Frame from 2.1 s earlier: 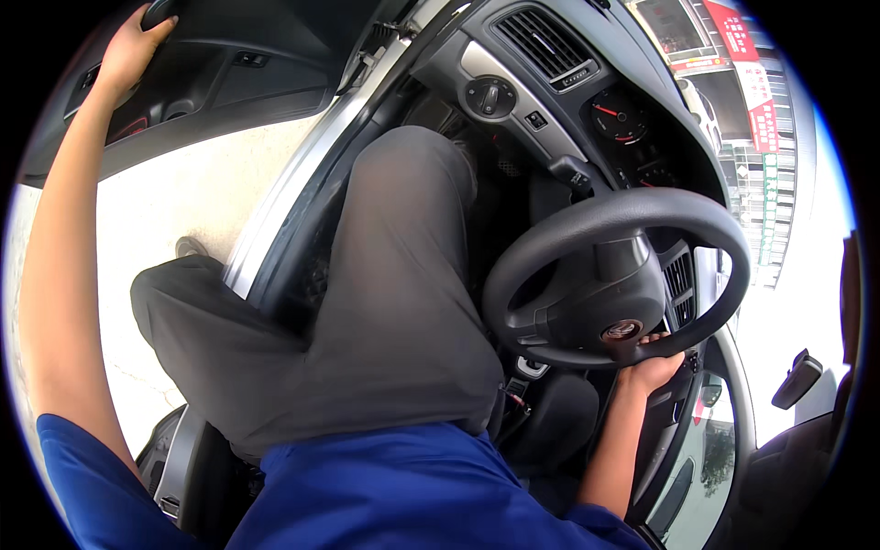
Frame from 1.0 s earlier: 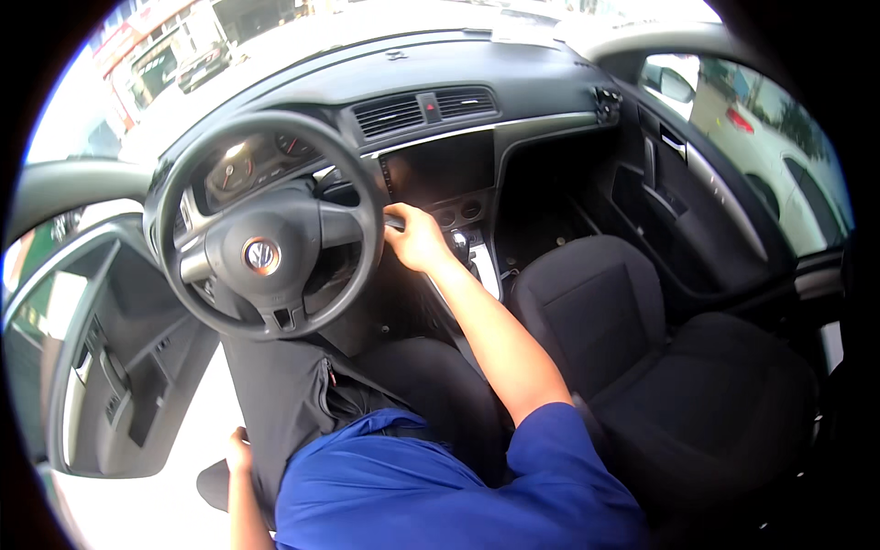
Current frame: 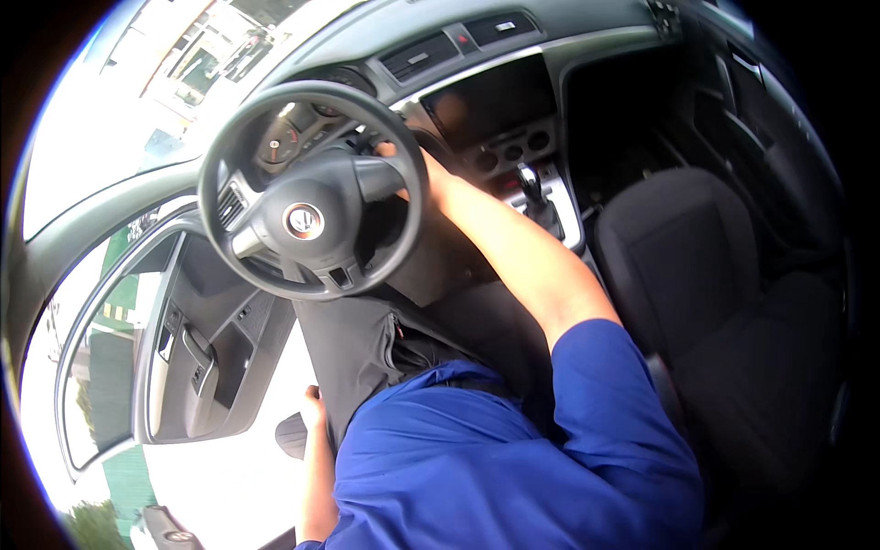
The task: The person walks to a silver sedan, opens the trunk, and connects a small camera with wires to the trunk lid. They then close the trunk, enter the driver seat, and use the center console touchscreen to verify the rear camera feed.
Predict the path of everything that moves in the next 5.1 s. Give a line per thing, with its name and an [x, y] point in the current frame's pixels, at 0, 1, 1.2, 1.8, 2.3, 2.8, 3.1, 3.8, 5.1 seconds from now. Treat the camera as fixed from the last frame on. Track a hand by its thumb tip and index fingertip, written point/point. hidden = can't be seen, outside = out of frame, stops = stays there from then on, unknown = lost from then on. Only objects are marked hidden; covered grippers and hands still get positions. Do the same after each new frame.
black and chrome gear lever: [529, 183] [529, 183] [529, 183] [529, 183] [529, 183] [533, 203] [534, 197] [531, 192] [536, 199]
right hand: [380, 179]/[375, 169] [393, 157]/[391, 158] [398, 166]/[390, 157] [393, 160]/[389, 160] [486, 151]/[489, 143] [511, 172]/[511, 168] [513, 162]/[517, 161] [514, 162]/[519, 163] [526, 181]/[524, 180]

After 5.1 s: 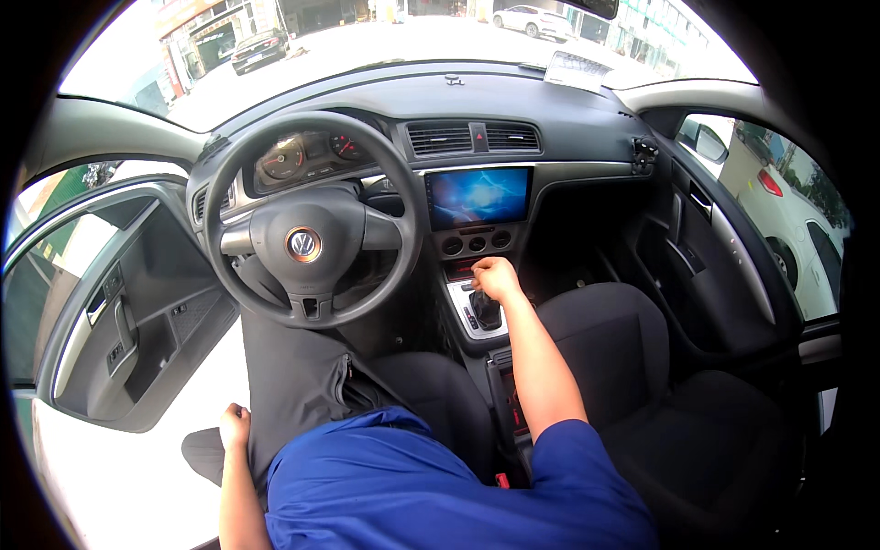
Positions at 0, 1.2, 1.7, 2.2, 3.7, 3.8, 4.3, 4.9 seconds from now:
black and chrome gear lever: [480, 287] [493, 291] [491, 291] [492, 292] [509, 294] stops
right hand: [475, 270]/[473, 269] [478, 261]/[478, 264] [479, 259]/[479, 263] [478, 259]/[478, 263] [455, 261]/[454, 222] [465, 259]/[466, 219] [473, 250]/[481, 211] [477, 247]/[486, 211]

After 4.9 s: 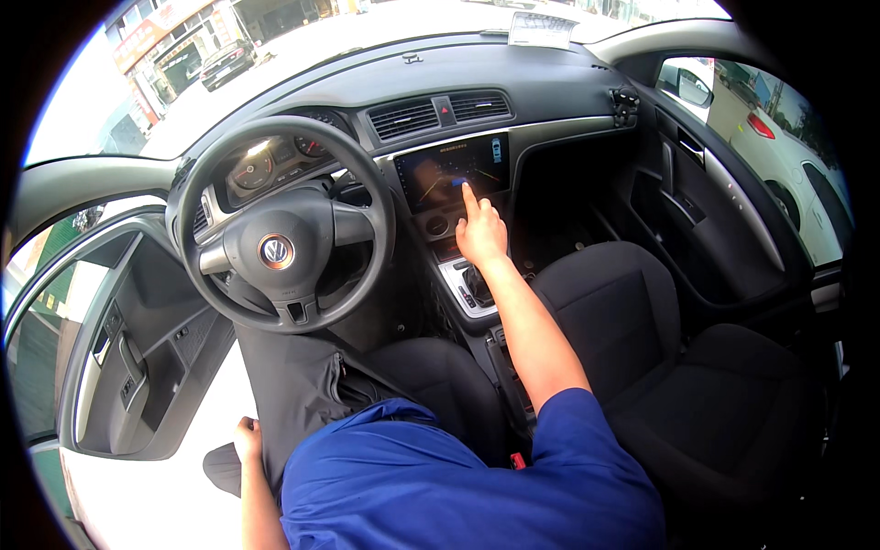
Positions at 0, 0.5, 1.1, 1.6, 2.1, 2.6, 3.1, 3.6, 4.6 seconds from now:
right hand: [464, 223]/[468, 184] [462, 223]/[467, 184] [458, 224]/[462, 185] [450, 220]/[451, 180] [448, 216]/[448, 176] [447, 217]/[447, 176] [448, 220]/[451, 181] [449, 223]/[453, 186] [465, 230]/[470, 201]

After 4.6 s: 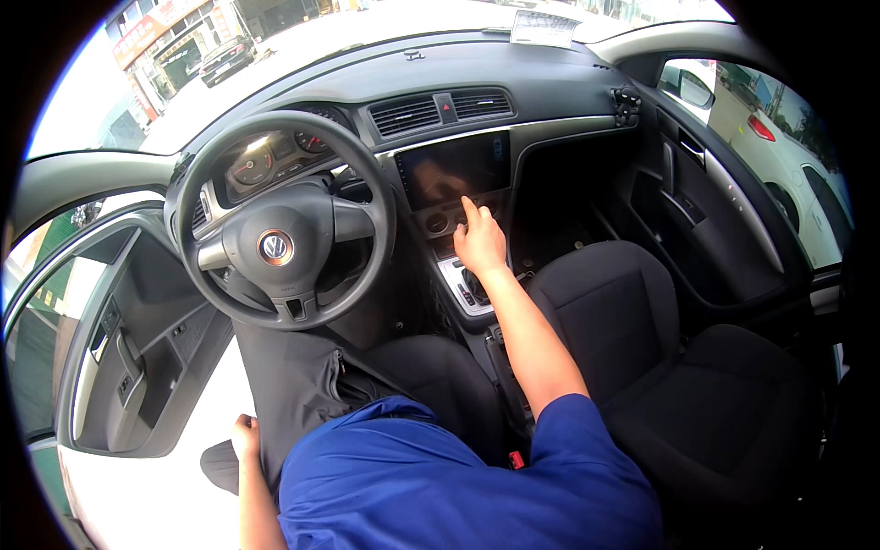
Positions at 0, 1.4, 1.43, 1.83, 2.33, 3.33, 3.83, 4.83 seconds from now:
black and chrome gear lever: [470, 275] [477, 254] [477, 255] [474, 243] [469, 236] [471, 238] [475, 254] [473, 253]
right hand: [462, 227]/[468, 199] [469, 236]/[474, 237] [469, 236]/[473, 237] [462, 228]/[465, 230] [458, 222]/[462, 224] [460, 225]/[465, 229] [465, 253]/[468, 249] [460, 239]/[462, 240]

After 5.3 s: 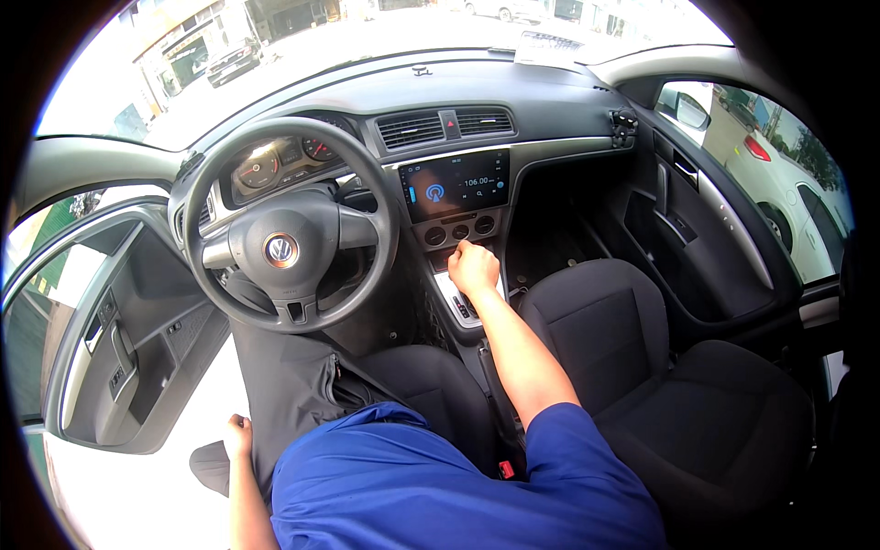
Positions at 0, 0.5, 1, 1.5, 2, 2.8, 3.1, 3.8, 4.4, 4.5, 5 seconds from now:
black and chrome gear lever: [470, 267] [472, 267] [471, 267] [471, 267] [472, 266] [472, 267] [475, 267] [491, 266] [486, 272] stops
right hand: [459, 252]/[461, 253] [459, 253]/[461, 253] [459, 252]/[461, 252] [459, 252]/[462, 252] [459, 253]/[462, 253] [459, 252]/[463, 253] [459, 252]/[463, 253] [453, 255]/[458, 255] [441, 260]/[433, 224] [434, 258]/[425, 219] [443, 251]/[440, 213]

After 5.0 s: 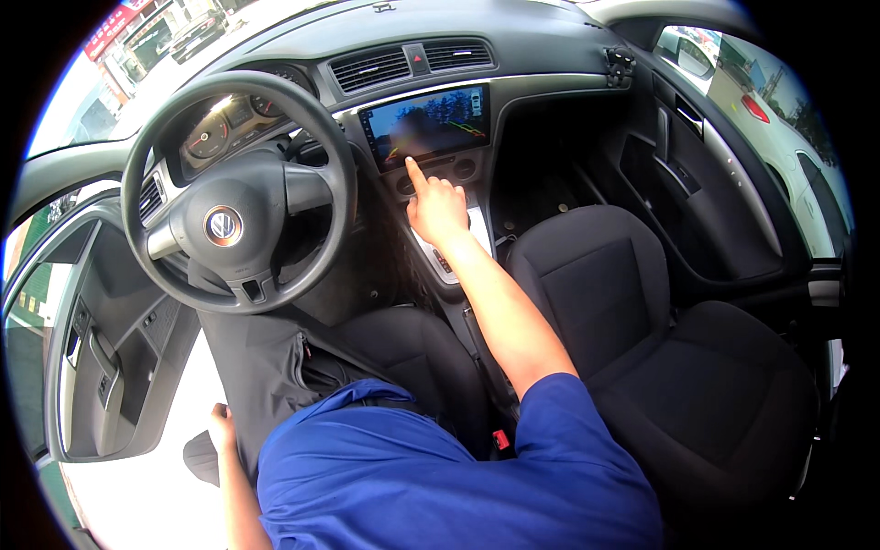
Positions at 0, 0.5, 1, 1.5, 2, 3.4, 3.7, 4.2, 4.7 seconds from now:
black and chrome gear lever: [455, 238] [455, 238] [455, 238] [455, 238] [455, 238] [462, 218] [462, 217] [442, 201] [438, 201]
right hand: [419, 201]/[413, 159] [434, 181]/[438, 139] [438, 177]/[446, 136] [429, 171]/[431, 130] [432, 174]/[435, 138] [446, 201]/[450, 202] [446, 199]/[450, 202] [437, 184]/[440, 184] [437, 186]/[441, 185]

